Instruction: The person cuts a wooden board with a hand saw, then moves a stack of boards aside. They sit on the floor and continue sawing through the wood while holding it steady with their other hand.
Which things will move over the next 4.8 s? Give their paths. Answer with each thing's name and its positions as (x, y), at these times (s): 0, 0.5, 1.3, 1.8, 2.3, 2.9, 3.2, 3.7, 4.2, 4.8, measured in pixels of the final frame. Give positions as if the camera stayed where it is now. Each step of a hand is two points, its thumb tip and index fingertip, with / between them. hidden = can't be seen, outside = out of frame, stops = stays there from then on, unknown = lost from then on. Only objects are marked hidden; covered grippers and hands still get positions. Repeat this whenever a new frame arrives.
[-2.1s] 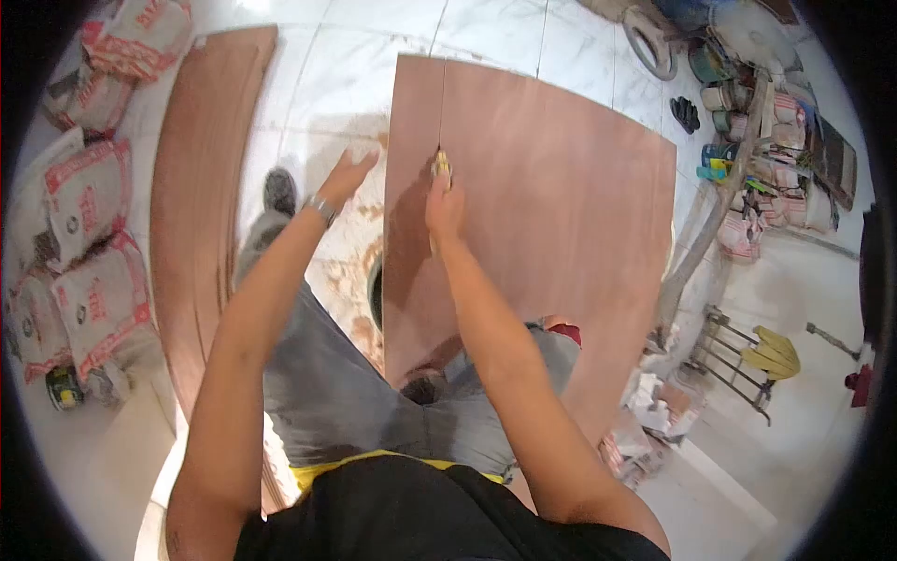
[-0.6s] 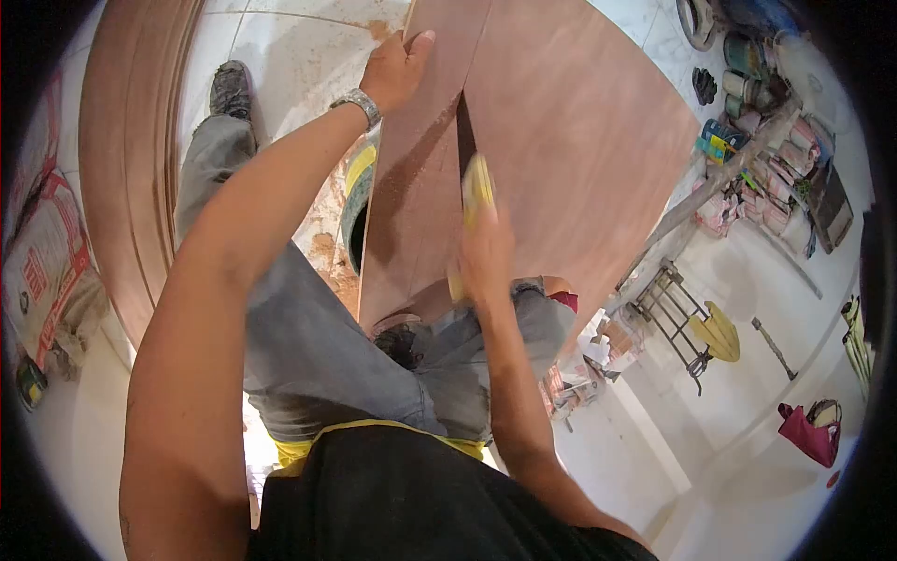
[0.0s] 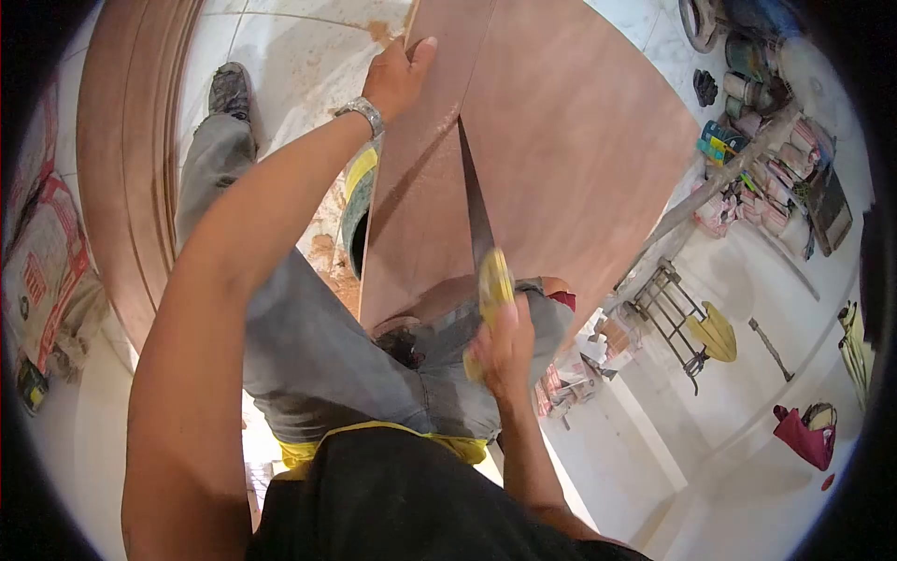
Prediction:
hand saw with yellow handle: (489, 255) (473, 144) (470, 112) (470, 102) (469, 102) (473, 105) (472, 107) (470, 105) (476, 167) (473, 116)
right hand: (492, 286)/(489, 286) (484, 171)/(469, 184) (473, 125)/(459, 136) (474, 111)/(465, 127) (471, 114)/(470, 120) (476, 115)/(478, 122) (475, 116)/(478, 122) (472, 120)/(468, 127) (487, 196)/(481, 195) (477, 147)/(467, 156)

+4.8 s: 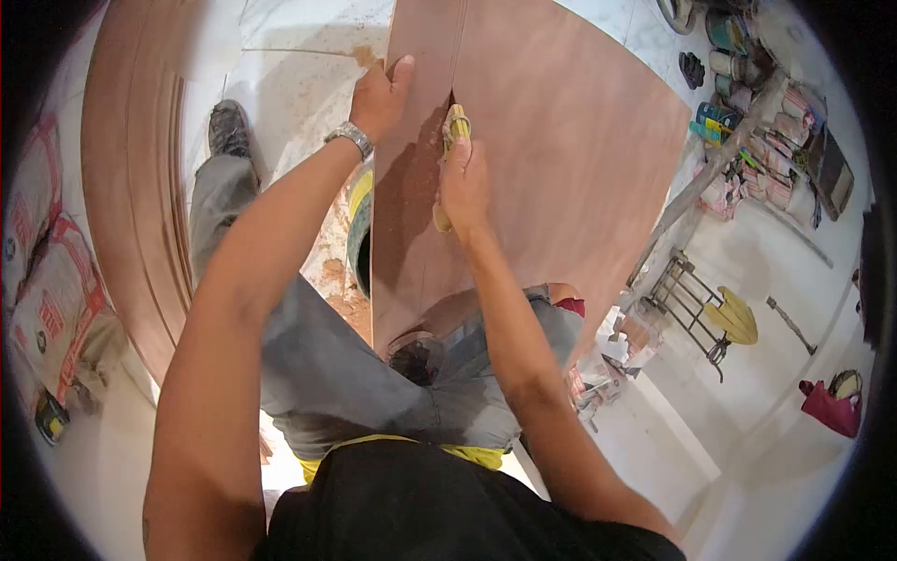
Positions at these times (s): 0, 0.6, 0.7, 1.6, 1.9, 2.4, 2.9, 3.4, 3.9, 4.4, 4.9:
hand saw with yellow handle: (457, 129) (454, 121) (462, 187) (455, 121) (469, 218) (475, 232) (459, 155) (453, 148) (455, 168) (482, 286) (484, 286)
right hand: (464, 158)/(457, 169) (461, 151)/(452, 162) (469, 217)/(465, 217) (456, 133)/(450, 148) (466, 258)/(473, 236) (480, 256)/(482, 239) (465, 178)/(454, 192) (456, 161)/(446, 175) (461, 208)/(460, 205) (488, 311)/(483, 304) (484, 312)/(483, 295)

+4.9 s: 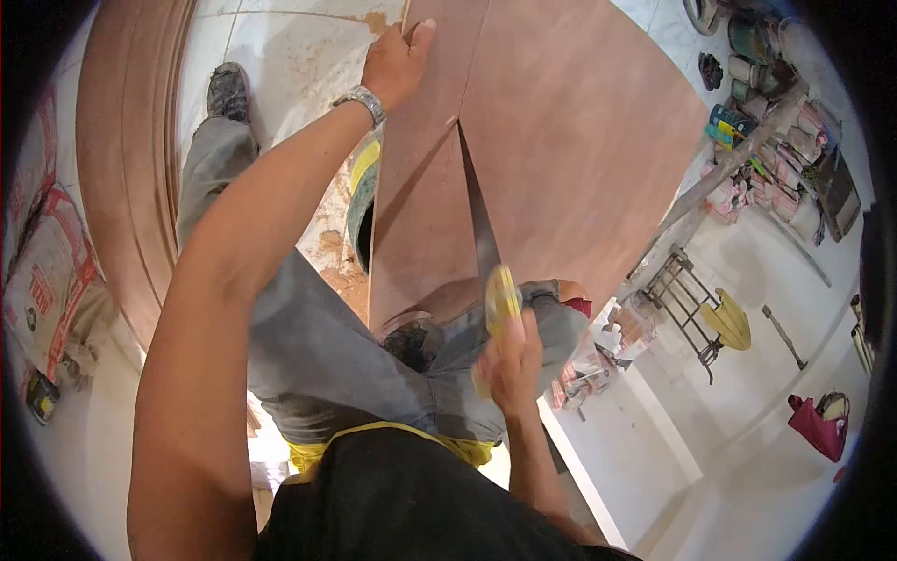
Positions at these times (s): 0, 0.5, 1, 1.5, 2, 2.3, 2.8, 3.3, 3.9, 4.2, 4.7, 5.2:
hand saw with yellow handle: (495, 266) (490, 249) (489, 266) (474, 83) (447, 180) (447, 169) (473, 294) (477, 276) (475, 268) (469, 98) (465, 130) (465, 140)
left hand: (431, 25)/(406, 35) (433, 23)/(410, 35) (431, 24)/(405, 40) (432, 21)/(417, 28) (412, 96)/(394, 75) (405, 128)/(389, 129) (414, 108)/(400, 104) unknown
right hand: (493, 294)/(493, 277) (494, 271)/(489, 261) (499, 297)/(489, 284) (476, 94)/(466, 106) (477, 97)/(467, 108) (475, 101)/(457, 108) (478, 317)/(475, 298) (480, 302)/(477, 280) (472, 287)/(471, 269) (478, 105)/(458, 121) (467, 173)/(458, 171) (471, 175)/(465, 172)

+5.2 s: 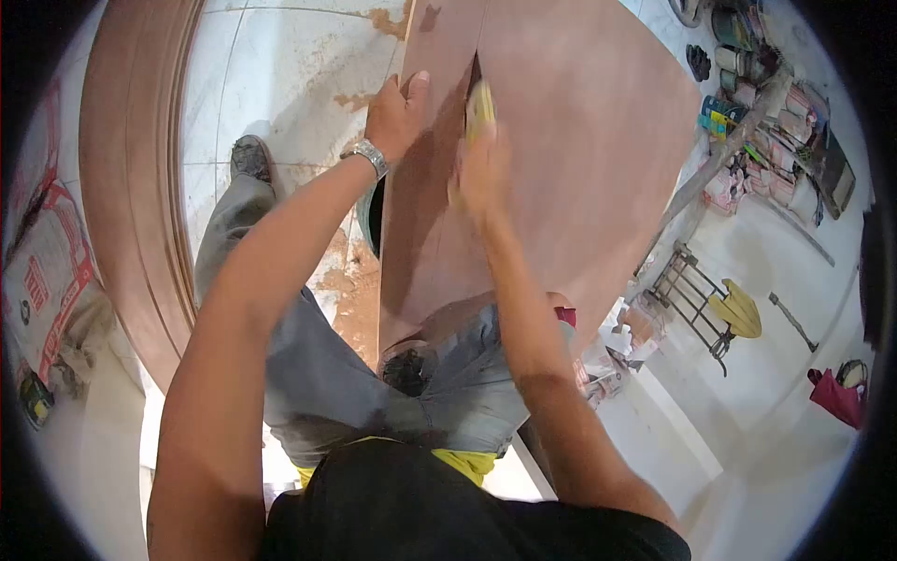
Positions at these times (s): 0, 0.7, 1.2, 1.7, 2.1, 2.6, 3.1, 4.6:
hand saw with yellow handle: (479, 107) (484, 124) (481, 123) (478, 127) (485, 181) (484, 163) (485, 171) (508, 235)
right hand: (487, 139)/(479, 141) (496, 146)/(490, 148) (491, 158)/(485, 157) (488, 169)/(480, 166) (491, 222)/(485, 213) (492, 202)/(485, 201) (491, 205)/(485, 199) (517, 254)/(506, 240)

